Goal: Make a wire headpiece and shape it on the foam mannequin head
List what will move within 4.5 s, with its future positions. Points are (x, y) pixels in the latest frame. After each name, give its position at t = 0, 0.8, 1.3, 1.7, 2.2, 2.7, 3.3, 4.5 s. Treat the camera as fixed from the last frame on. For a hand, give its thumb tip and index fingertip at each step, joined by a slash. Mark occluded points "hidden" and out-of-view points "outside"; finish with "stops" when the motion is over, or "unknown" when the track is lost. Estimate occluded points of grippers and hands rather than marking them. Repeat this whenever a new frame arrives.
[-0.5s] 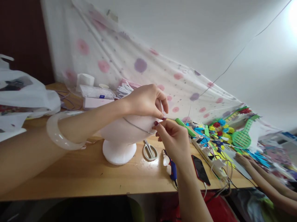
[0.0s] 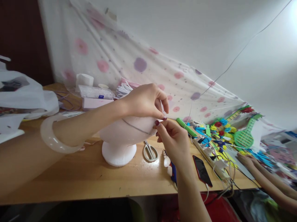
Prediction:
right hand: (150, 124)/(149, 133) (150, 123)/(148, 132) (151, 123)/(148, 131) (160, 128)/(156, 133) (128, 144)/(166, 122) (123, 142)/(162, 122) (123, 145)/(157, 123) (121, 147)/(154, 125)

